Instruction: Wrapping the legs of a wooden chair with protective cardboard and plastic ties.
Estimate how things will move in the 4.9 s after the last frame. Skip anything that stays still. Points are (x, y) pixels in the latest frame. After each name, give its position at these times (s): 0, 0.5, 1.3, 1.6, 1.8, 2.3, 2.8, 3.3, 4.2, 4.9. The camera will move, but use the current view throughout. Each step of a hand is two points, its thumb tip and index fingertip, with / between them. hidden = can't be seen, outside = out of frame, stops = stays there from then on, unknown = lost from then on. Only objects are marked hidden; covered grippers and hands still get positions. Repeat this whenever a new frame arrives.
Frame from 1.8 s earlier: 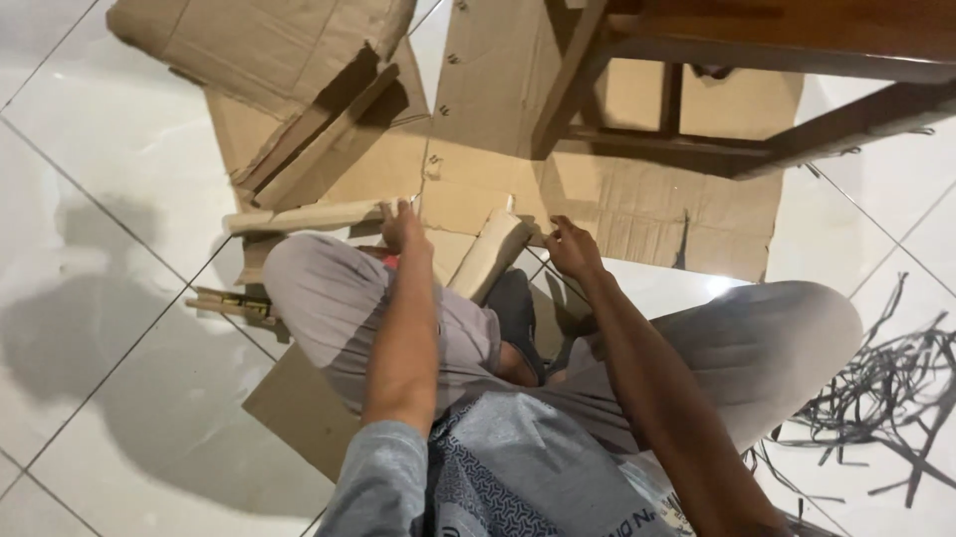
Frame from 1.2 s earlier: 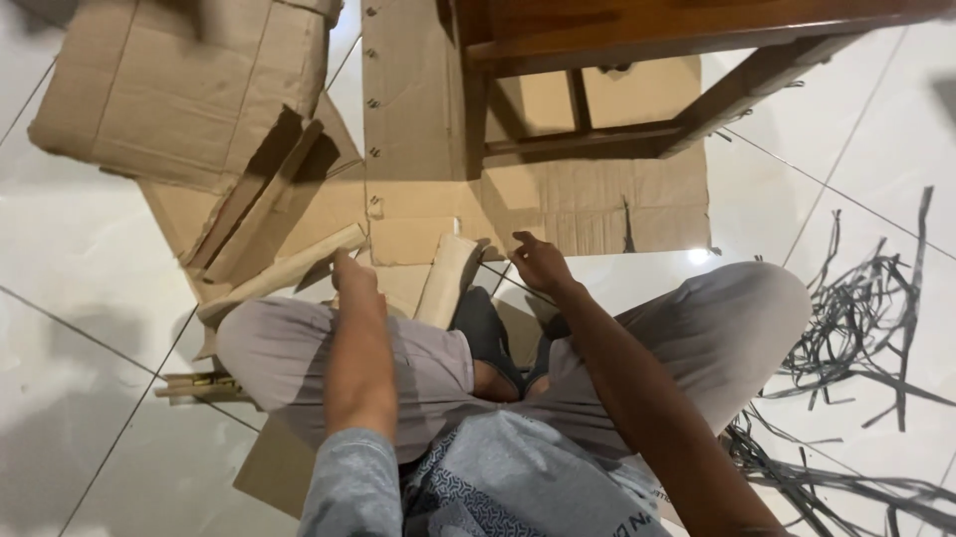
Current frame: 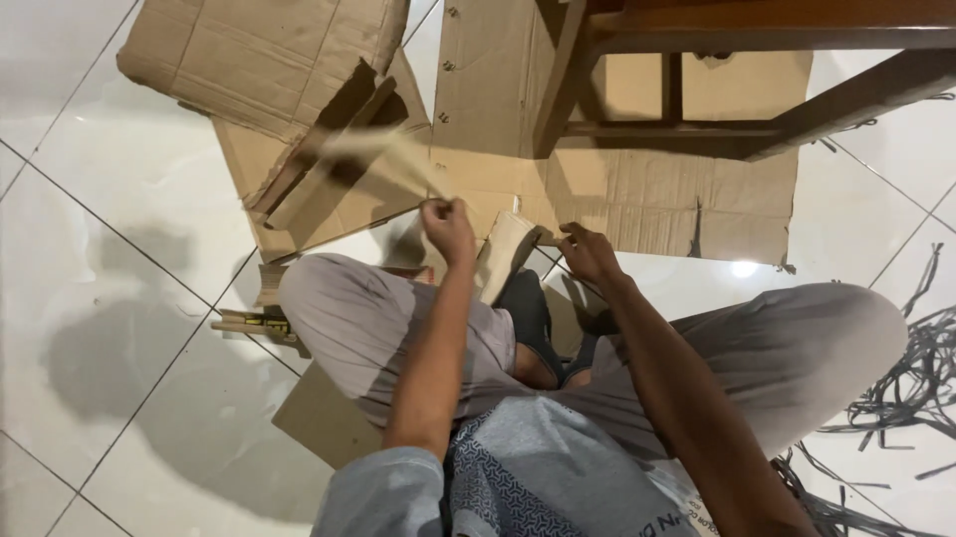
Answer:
folded cardboard strip: (385, 149) (548, 220) (633, 217) (647, 210) (645, 201) (656, 212) (659, 148) (654, 144) (649, 144) (636, 155)
left hand: (456, 203)/(449, 203) (556, 271)/(539, 248) (585, 276)/(576, 234) (624, 248)/(608, 207) (624, 241)/(613, 204) (629, 226)/(635, 211) (592, 174)/(596, 158) (562, 151)/(561, 131) (578, 166)/(582, 137) (570, 171)/(565, 168)
right hand: (564, 243)/(562, 230) (586, 191)/(575, 203) (656, 202)/(658, 201) (655, 188)/(657, 184) (646, 191)/(646, 178) (670, 213)/(650, 201) (670, 159)/(664, 146) (672, 140)/(680, 126) (684, 147)/(683, 157) (680, 156)/(676, 160)

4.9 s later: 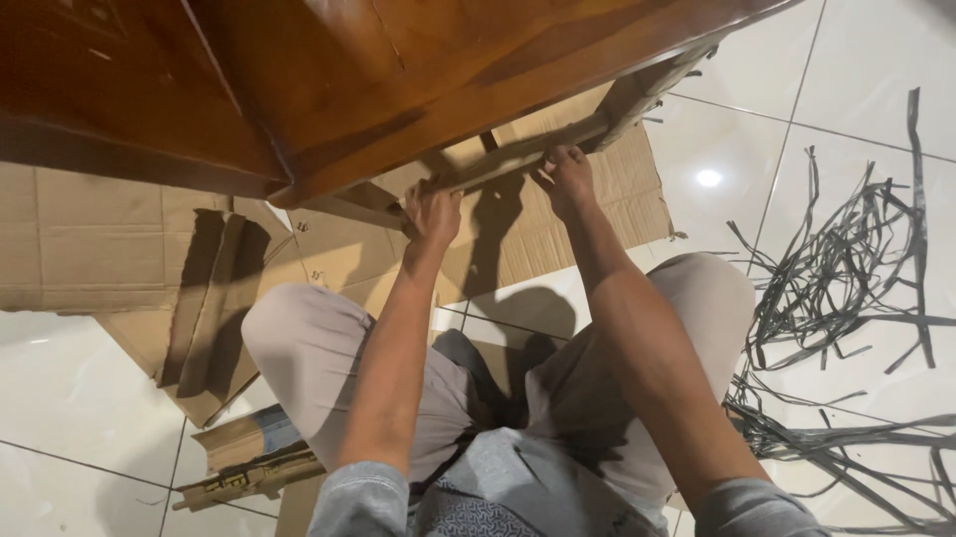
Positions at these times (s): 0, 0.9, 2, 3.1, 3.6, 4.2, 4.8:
folded cardboard strip: (505, 161) (520, 178) (516, 178) (516, 178) (516, 178) (507, 189) (513, 195)
black plastic tie: hidden hidden hidden (583, 260) (594, 263) (584, 232) (604, 155)
left hand: (460, 193)/(453, 192) (476, 217)/(477, 200) (574, 298)/(582, 289) (583, 254)/(584, 253) (569, 212)/(564, 206) (580, 161)/(572, 161) (594, 160)/(579, 174)
right hand: (550, 141)/(553, 143) (557, 153)/(555, 160) (634, 294)/(641, 287) (585, 273)/(587, 275) (586, 265)/(588, 267) (584, 242)/(583, 246) (602, 156)/(597, 152)

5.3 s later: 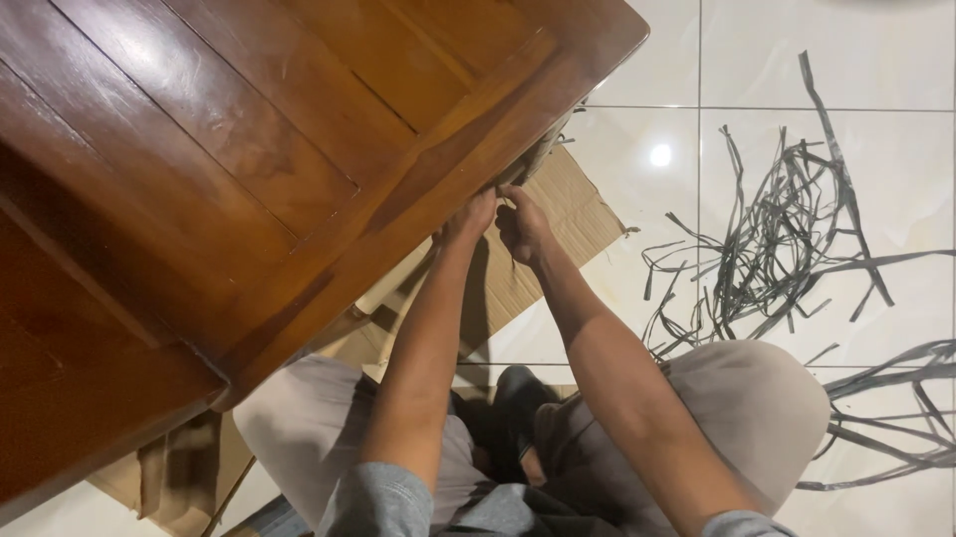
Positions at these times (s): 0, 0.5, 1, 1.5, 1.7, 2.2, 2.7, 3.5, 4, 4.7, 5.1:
black plastic tie: (503, 198) (503, 204) (509, 178) (504, 172) (519, 181) (505, 197) (513, 193) (510, 183) (502, 187) stops
left hand: (497, 185)/(490, 185) (500, 182)/(491, 184) (502, 182)/(490, 187) (502, 186)/(488, 193) (499, 188)/(490, 192) (488, 205)/(485, 199) (488, 194)/(478, 197) (496, 185)/(482, 226) (488, 210)/(484, 200) (472, 209)/(494, 185) (477, 203)/(491, 186)
right hand: (503, 190)/(506, 201) (508, 203)/(501, 207) (515, 168)/(513, 180) (522, 150)/(513, 168) (548, 174)/(529, 180) (500, 203)/(507, 175) (520, 192)/(527, 197) (514, 184)/(522, 175) (508, 190)/(507, 187) (511, 188)/(513, 180) (502, 195)/(501, 192)

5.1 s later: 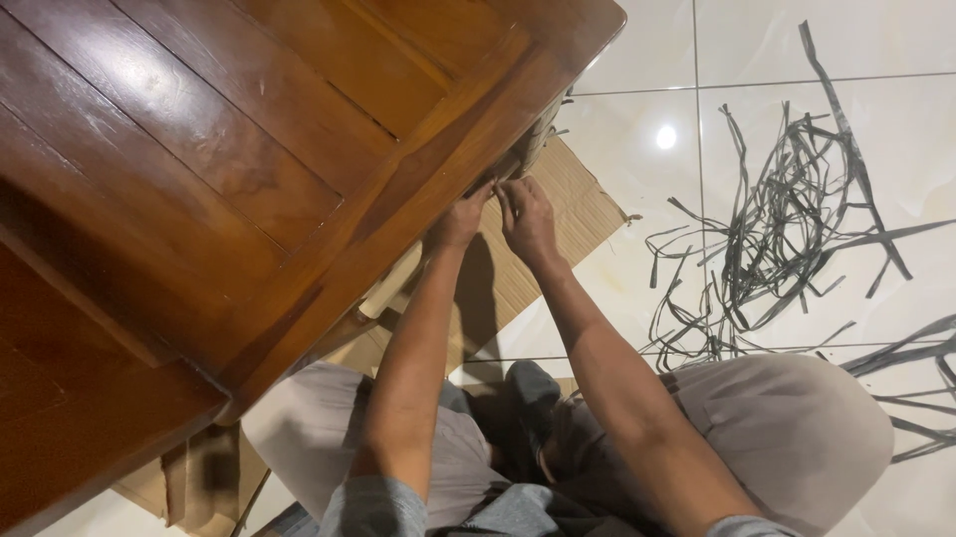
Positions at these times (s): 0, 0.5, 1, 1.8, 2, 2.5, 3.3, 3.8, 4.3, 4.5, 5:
left hand: (473, 198)/(487, 181) (497, 188)/(471, 191) (472, 196)/(469, 195) (465, 195)/(465, 194) (477, 189)/(471, 190) (479, 188)/(485, 181) (478, 190)/(479, 190) (489, 189)/(474, 186) (491, 191)/(469, 180) (497, 196)/(470, 185) (483, 182)/(475, 192)
right hand: (499, 191)/(497, 188) (514, 178)/(507, 182) (514, 188)/(516, 195) (519, 192)/(516, 194) (507, 182)/(505, 178) (500, 183)/(498, 178) (504, 184)/(505, 177) (496, 190)/(499, 179) (497, 187)/(498, 182) (496, 185)/(498, 181) (494, 197)/(499, 198)

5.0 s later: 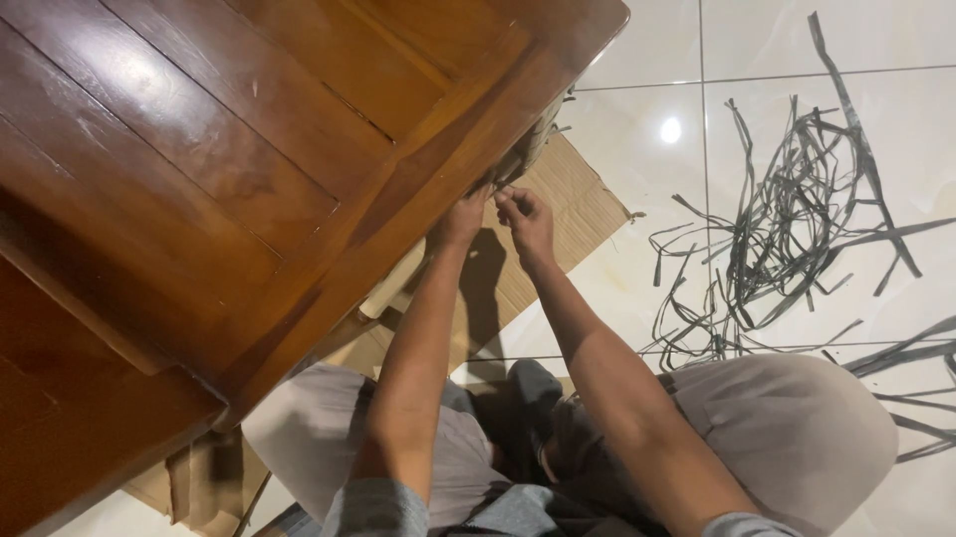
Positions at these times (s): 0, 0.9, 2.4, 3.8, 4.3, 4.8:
folded cardboard strip: (421, 249) (418, 237) (428, 218) (428, 218) (428, 218) (445, 208)
black plastic tie: (494, 189) (501, 199) (505, 226) stops
black plastic tie: hidden hidden hidden (517, 307) (492, 268) (483, 245)
left hand: (486, 183)/(478, 193) (487, 186)/(471, 197) (535, 314)/(544, 304) (511, 330)/(517, 319) (442, 258)/(449, 237) (461, 216)/(463, 204)
right hand: (497, 197)/(502, 198) (502, 219)/(507, 224) (613, 289)/(619, 277) (542, 280)/(540, 285) (504, 287)/(508, 296) (492, 254)/(493, 262)

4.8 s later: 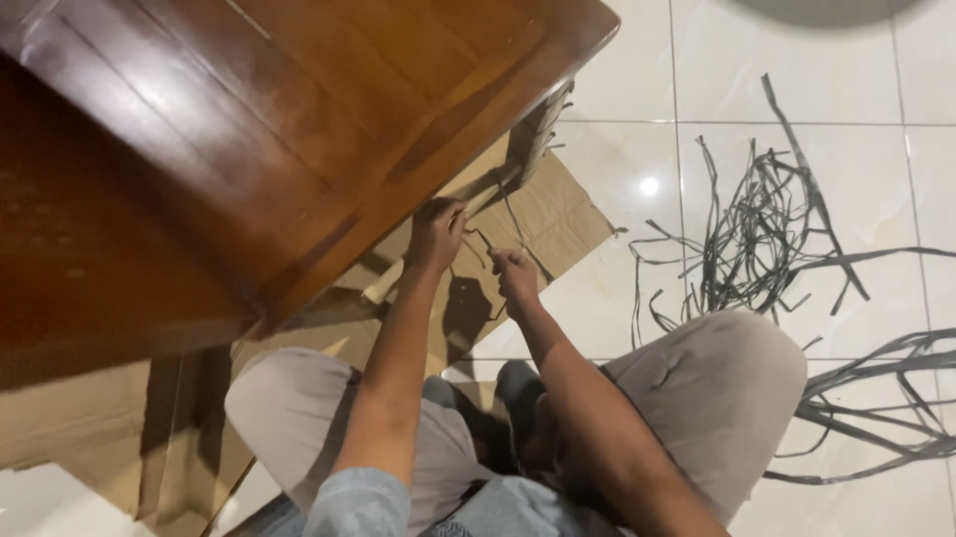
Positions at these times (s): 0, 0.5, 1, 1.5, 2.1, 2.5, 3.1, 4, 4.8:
folded cardboard strip: (448, 213) (434, 244) (429, 250) (429, 242) (425, 255) (425, 257) (424, 258) (432, 248) (427, 247)
black plastic tie: (484, 242) (470, 236) (473, 250) (469, 236) (460, 233) (460, 234) (461, 236) (472, 233) (469, 231)
left hand: (465, 214)/(467, 204) (453, 224)/(445, 226) (459, 230)/(443, 233) (450, 225)/(443, 220) (450, 240)/(445, 239) (448, 249)/(456, 223) (451, 239)/(450, 231) (462, 220)/(445, 236) (461, 226)/(446, 219)
right hand: (492, 250)/(492, 258) (472, 226)/(471, 230) (475, 231)/(472, 231) (476, 241)/(476, 251) (469, 210)/(472, 218) (470, 213)/(470, 215) (473, 205)/(466, 223) (471, 238)/(476, 205) (474, 236)/(475, 247)

